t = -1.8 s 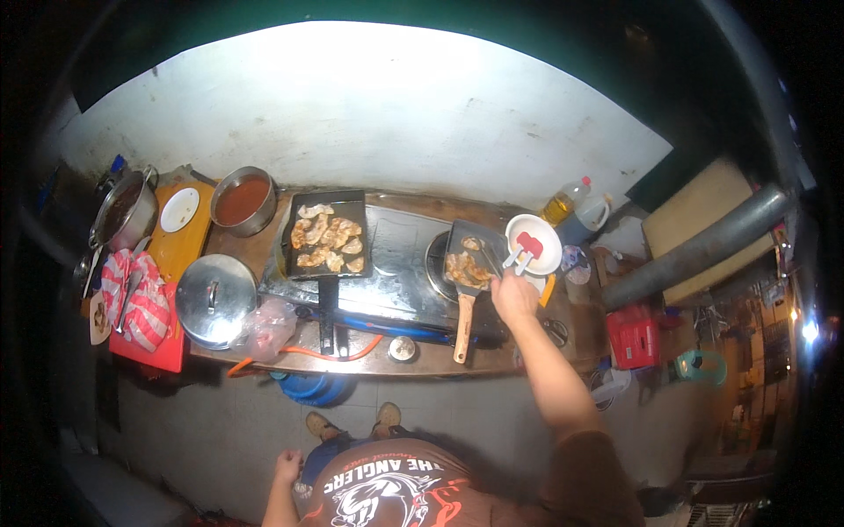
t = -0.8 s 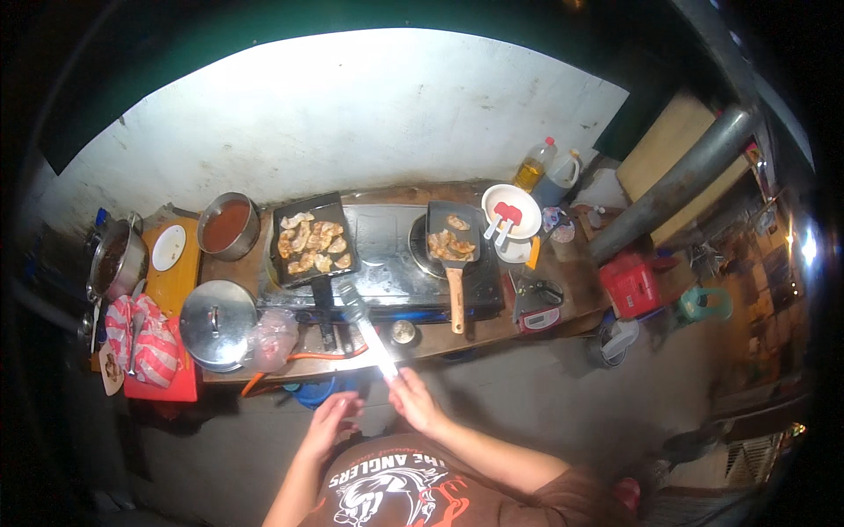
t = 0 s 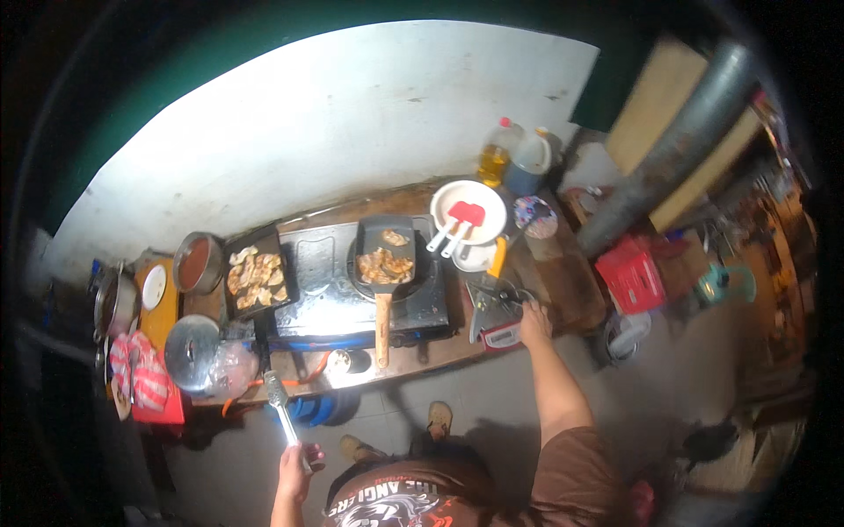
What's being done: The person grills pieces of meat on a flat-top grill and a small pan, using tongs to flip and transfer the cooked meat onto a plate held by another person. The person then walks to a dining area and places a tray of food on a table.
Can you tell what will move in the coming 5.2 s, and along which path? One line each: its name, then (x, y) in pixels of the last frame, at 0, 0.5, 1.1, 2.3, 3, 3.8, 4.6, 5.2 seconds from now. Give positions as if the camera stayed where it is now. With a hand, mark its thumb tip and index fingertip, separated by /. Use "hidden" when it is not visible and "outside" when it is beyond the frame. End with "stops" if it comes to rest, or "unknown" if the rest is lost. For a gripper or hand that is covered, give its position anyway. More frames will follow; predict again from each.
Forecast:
metal tongs: (286, 422) (304, 455) (298, 464) (325, 507) (320, 500) (316, 494) stops
black-handled kitchen scissors: (513, 298) (510, 293) (512, 309) (413, 235) (415, 237) (411, 243) (406, 255) (394, 264)
left hand: (296, 441)/(308, 445) (320, 474)/(332, 477) (309, 477)/(318, 481) (337, 512)/(349, 514) (333, 506)/(344, 506) stops
right hand: (526, 315)/(526, 305) (528, 305)/(527, 293) (524, 324)/(530, 317) (426, 242)/(446, 227) (433, 242)/(444, 228) (429, 250)/(437, 236) (427, 261)/(435, 249) (413, 267)/(421, 251)

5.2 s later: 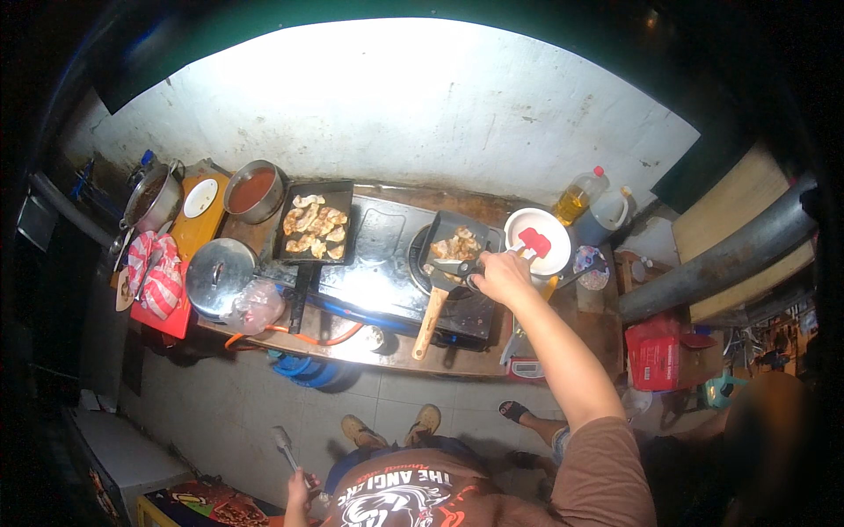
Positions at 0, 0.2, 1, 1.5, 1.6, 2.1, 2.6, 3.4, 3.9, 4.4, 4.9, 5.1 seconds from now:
metal tongs: (289, 453) (288, 453) (293, 448) (290, 445) (287, 440) (313, 412) (365, 386) (290, 443) (280, 438) (275, 424) (286, 412) (294, 409)
black-handled kitchen scissors: (462, 269) (458, 274) (481, 255) (547, 345) (544, 343) (539, 343) (535, 336) (507, 287) (484, 271) (479, 270) (552, 307) (549, 345)
left hand: (298, 467)/(306, 475) (299, 466)/(308, 473) (302, 460)/(311, 467) (300, 460)/(308, 466) (297, 458)/(305, 464) (318, 440)/(330, 443) (355, 430)/(339, 420) (294, 463)/(292, 466) (284, 456)/(282, 462) (278, 442)/(277, 448) (289, 431)/(287, 436) (297, 434)/(301, 441)
right hand: (477, 278)/(488, 266) (474, 281)/(488, 272) (505, 274)/(514, 259) (540, 350)/(553, 353) (540, 354)/(553, 354) (494, 373)/(496, 372) (536, 347)/(545, 350) (534, 307)/(545, 294) (505, 279)/(515, 265) (504, 267)/(511, 267) (550, 319)/(561, 322) (547, 358)/(557, 357)

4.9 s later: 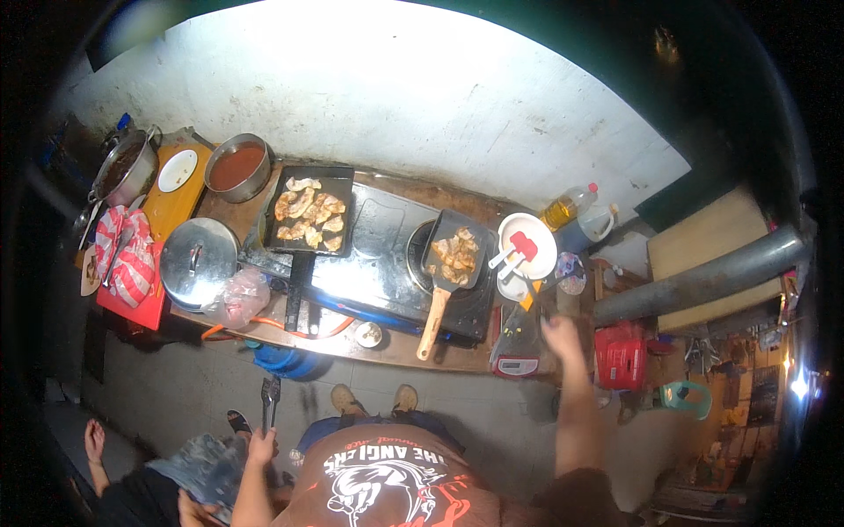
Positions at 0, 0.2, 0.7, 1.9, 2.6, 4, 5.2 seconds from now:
metal tongs: (269, 407) (281, 406) (393, 356) (486, 266) (496, 268) (473, 262) (479, 275)
black-handled kitchen scissors: (542, 311) (532, 344) stops
left hand: (274, 428)/(270, 433) (286, 433)/(290, 440) (386, 388)/(402, 402) (325, 484)/(331, 490) (326, 465)/(327, 471) (339, 461)/(335, 466) (337, 456)/(334, 461)
right hand: (538, 322)/(547, 325) (528, 356)/(537, 355) (503, 359)/(502, 356) (509, 281)/(507, 266) (529, 275)/(521, 261) (493, 279)/(499, 272) (495, 291)/(498, 274)

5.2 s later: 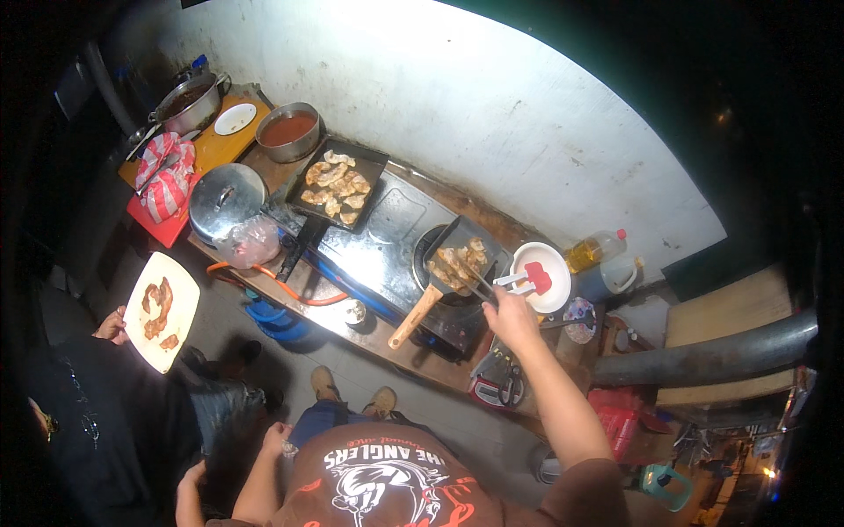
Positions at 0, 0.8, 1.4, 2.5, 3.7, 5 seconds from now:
metal tongs: (477, 285) (497, 277) (473, 283) (354, 209) (369, 206) (333, 205)
left hand: (290, 426)/(286, 430) (293, 430)/(289, 435) (289, 425)/(284, 430) (302, 451)/(293, 452) (278, 410)/(279, 416) (264, 265)/(276, 273)
right hand: (489, 305)/(498, 290) (514, 305)/(513, 305) (485, 304)/(494, 295) (368, 222)/(378, 218) (378, 225)/(396, 221) (343, 227)/(359, 222)

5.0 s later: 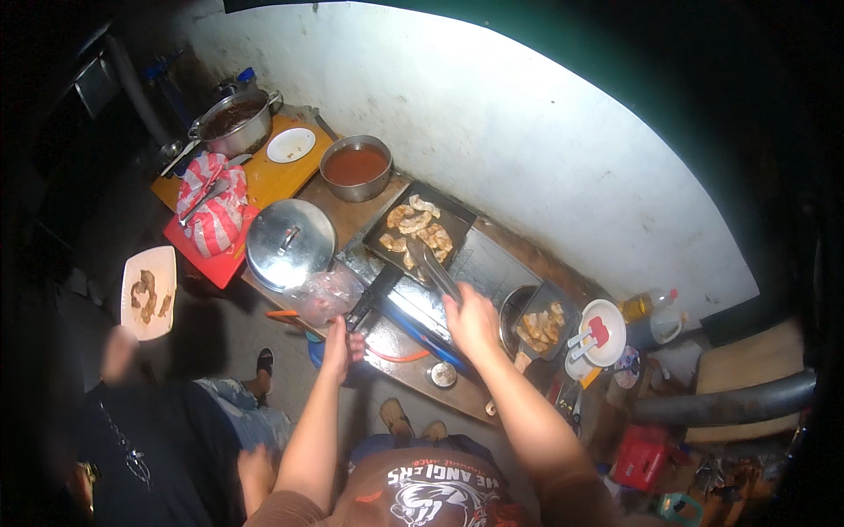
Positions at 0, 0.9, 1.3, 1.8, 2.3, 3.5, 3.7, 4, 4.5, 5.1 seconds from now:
metal tongs: (435, 273) (443, 224) (442, 221) (464, 226) (455, 220) (465, 225) (465, 227) (419, 235) (440, 219) (430, 206)
left hand: (342, 321)/(353, 327) (337, 448)/(342, 452) (333, 462)/(335, 467) (332, 456)/(335, 460) (327, 459)/(329, 463) (334, 454)/(337, 458) (331, 453)/(334, 457) (330, 454)/(333, 460) (334, 455)/(336, 459) (328, 464)/(331, 470)
right hand: (449, 299)/(461, 292) (456, 237)/(467, 233) (455, 235)/(466, 235) (467, 243)/(478, 245) (466, 237)/(475, 235) (473, 236)/(479, 239) (471, 240)/(478, 242) (429, 250)/(441, 250) (454, 227)/(465, 225) (439, 223)/(449, 222)

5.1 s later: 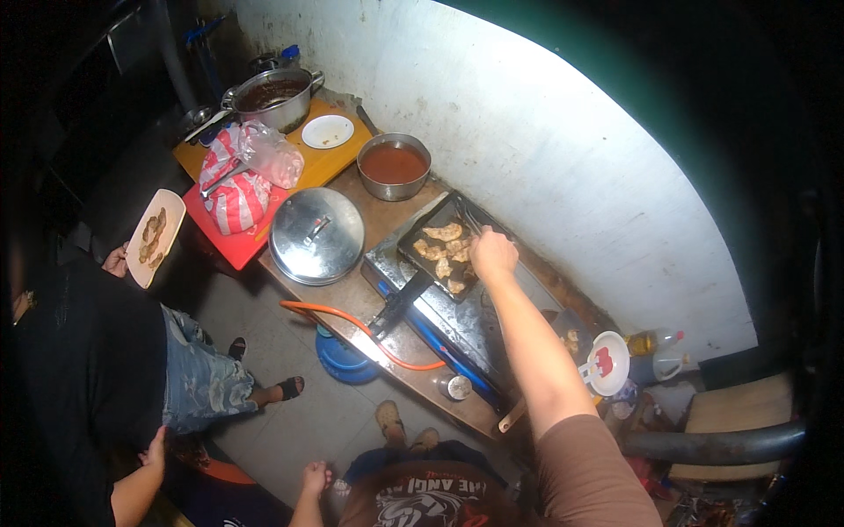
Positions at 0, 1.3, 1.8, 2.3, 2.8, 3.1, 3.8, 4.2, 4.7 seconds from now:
metal tongs: (470, 219) (473, 243) (477, 266) (484, 272) (492, 276) (490, 269) (502, 268) (424, 271) (486, 271)
curved browned piece of meat: hidden (485, 239) (485, 239) (485, 239) (485, 239) (485, 239) (483, 239) (393, 256) (365, 269)
left hand: (322, 460)/(324, 467) (326, 455)/(328, 461) (327, 448)/(329, 452) (330, 443)/(330, 449) (329, 447)/(329, 452) (329, 446)/(330, 451) (325, 444)/(326, 448) (314, 441)/(316, 447) (314, 440)/(316, 445)
right hand: (476, 237)/(485, 237) (483, 260)/(492, 256) (489, 282)/(495, 278) (506, 294)/(501, 297) (507, 298)/(515, 291) (502, 291)/(511, 285) (515, 291)/(522, 278) (448, 303)/(456, 288) (494, 294)/(504, 291)

